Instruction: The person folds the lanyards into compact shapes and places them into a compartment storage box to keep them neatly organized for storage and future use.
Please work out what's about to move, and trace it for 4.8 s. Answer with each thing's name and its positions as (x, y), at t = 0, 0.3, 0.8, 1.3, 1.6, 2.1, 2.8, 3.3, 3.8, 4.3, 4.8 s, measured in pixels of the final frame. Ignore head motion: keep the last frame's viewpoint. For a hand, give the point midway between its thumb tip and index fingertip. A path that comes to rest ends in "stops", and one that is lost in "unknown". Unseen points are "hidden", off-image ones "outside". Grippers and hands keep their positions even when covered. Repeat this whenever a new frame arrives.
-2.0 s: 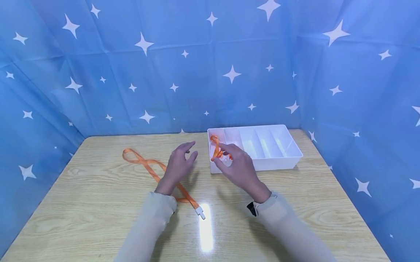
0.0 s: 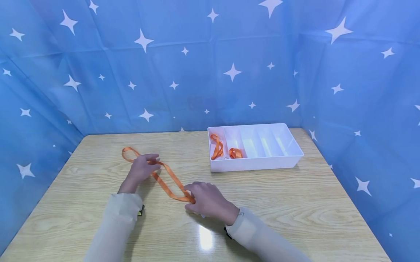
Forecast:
orange lanyard with white clip: (162, 175) (161, 176) (161, 177) (162, 176) (165, 178) (171, 169) (180, 160) (185, 160) (191, 158) (198, 156) (200, 153)
left hand: (164, 160) (162, 162) (166, 171) (165, 170) (165, 170) (166, 163) (171, 144) (179, 139) (189, 141) (196, 146) (198, 146)
right hand: (191, 201) (194, 202) (196, 201) (194, 189) (196, 185) (202, 181) (205, 184) (204, 188) (196, 175) (198, 161) (199, 158)

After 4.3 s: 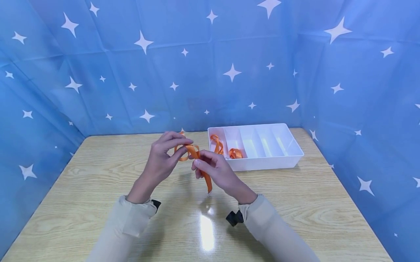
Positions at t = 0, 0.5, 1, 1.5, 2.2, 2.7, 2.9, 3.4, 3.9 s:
orange lanyard with white clip: (195, 154) (197, 152) (198, 158) (199, 161) (201, 162) (207, 163) (210, 162) (214, 160) (216, 159)
left hand: (195, 146) (198, 146) (198, 144) (202, 141) (203, 141) (209, 147) (212, 149) (220, 156) (223, 159)
right hand: (197, 161) (199, 158) (197, 162) (198, 158) (200, 161) (206, 154) (210, 150) (214, 145) (217, 142)

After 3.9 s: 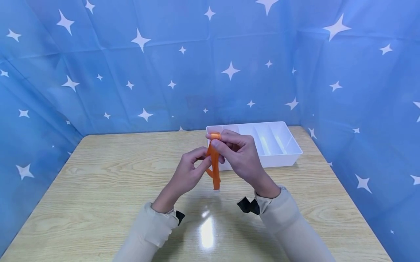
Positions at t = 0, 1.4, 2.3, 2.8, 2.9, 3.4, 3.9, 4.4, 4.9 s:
left hand: (221, 158) (229, 168) (226, 166) (220, 158) (219, 156) (207, 143) (209, 139) (212, 139) (216, 142)
right hand: (216, 141) (220, 140) (222, 145) (222, 156) (223, 159) (233, 165) (233, 168) (229, 169) (225, 168)

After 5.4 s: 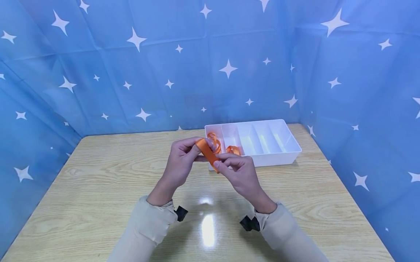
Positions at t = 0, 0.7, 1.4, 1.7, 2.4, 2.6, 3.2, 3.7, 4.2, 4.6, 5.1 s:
orange lanyard with white clip: (208, 153) (207, 152) (209, 162) (209, 162) (217, 162) (220, 161) (223, 156) stops
left hand: (214, 144) (214, 144) (212, 143) (211, 142) (216, 144) (218, 148) (226, 156) (228, 158) (231, 161) (232, 163) (229, 160)
right hand: (222, 168) (222, 166) (216, 176) (215, 175) (222, 167) (224, 164) (228, 154) stops

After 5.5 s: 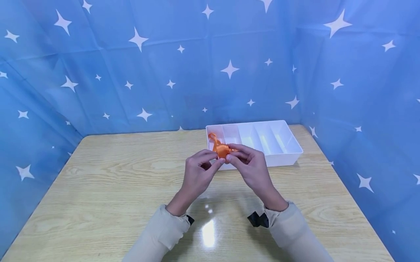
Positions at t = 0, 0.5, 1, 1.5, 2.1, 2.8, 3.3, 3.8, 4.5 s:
orange lanyard with white clip: (222, 151) (225, 155) (227, 156) (236, 152) (250, 142) (252, 143) (252, 144) (252, 146) (252, 150)
left hand: (230, 160) (231, 165) (232, 166) (230, 161) (220, 151) stops
right hand: (232, 151) (231, 154) (230, 157) (240, 152) (254, 141) (258, 143) (256, 147) stops

